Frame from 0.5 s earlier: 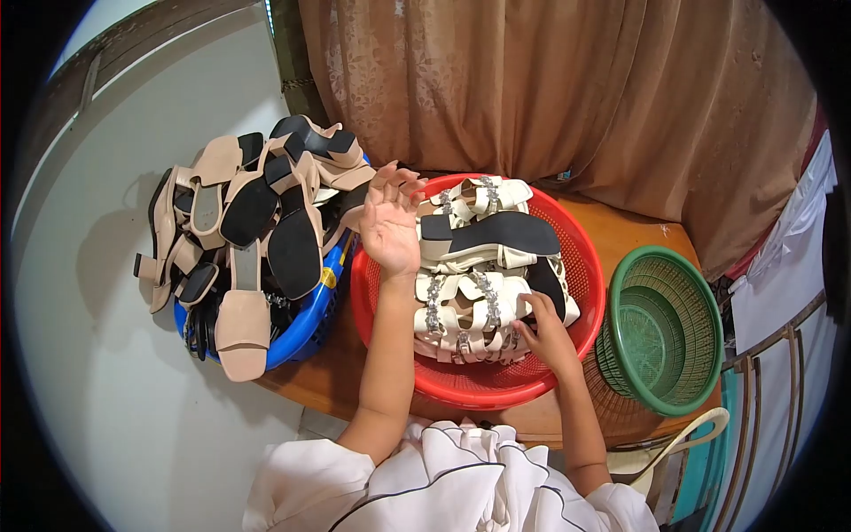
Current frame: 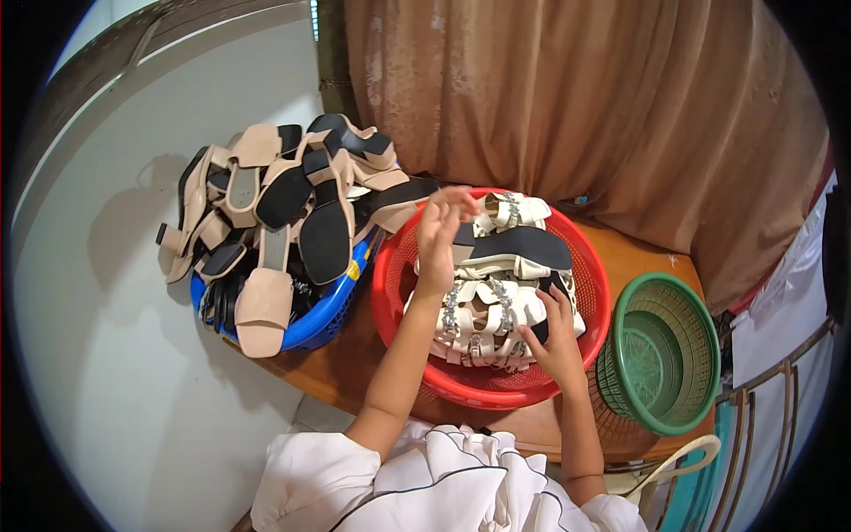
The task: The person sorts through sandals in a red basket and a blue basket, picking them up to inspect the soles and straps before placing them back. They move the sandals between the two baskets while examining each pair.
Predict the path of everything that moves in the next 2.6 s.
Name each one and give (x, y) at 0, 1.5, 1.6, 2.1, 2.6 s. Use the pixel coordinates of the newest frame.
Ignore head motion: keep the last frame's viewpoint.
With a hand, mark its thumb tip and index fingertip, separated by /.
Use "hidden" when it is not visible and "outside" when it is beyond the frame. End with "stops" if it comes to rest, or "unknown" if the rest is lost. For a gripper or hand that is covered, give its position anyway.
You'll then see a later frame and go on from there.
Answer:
beige block-heel sandal with black sole: (324, 218) (318, 219) (322, 221) (325, 219) (325, 240)
left hand: (451, 212)/(464, 191) (242, 191)/(236, 167) (260, 193)/(255, 166) (270, 206)/(271, 172) (273, 214)/(280, 184)
right hand: (523, 329)/(542, 294) (324, 213)/(349, 200) (322, 207)/(351, 199) (326, 204)/(350, 195) (335, 228)/(342, 229)

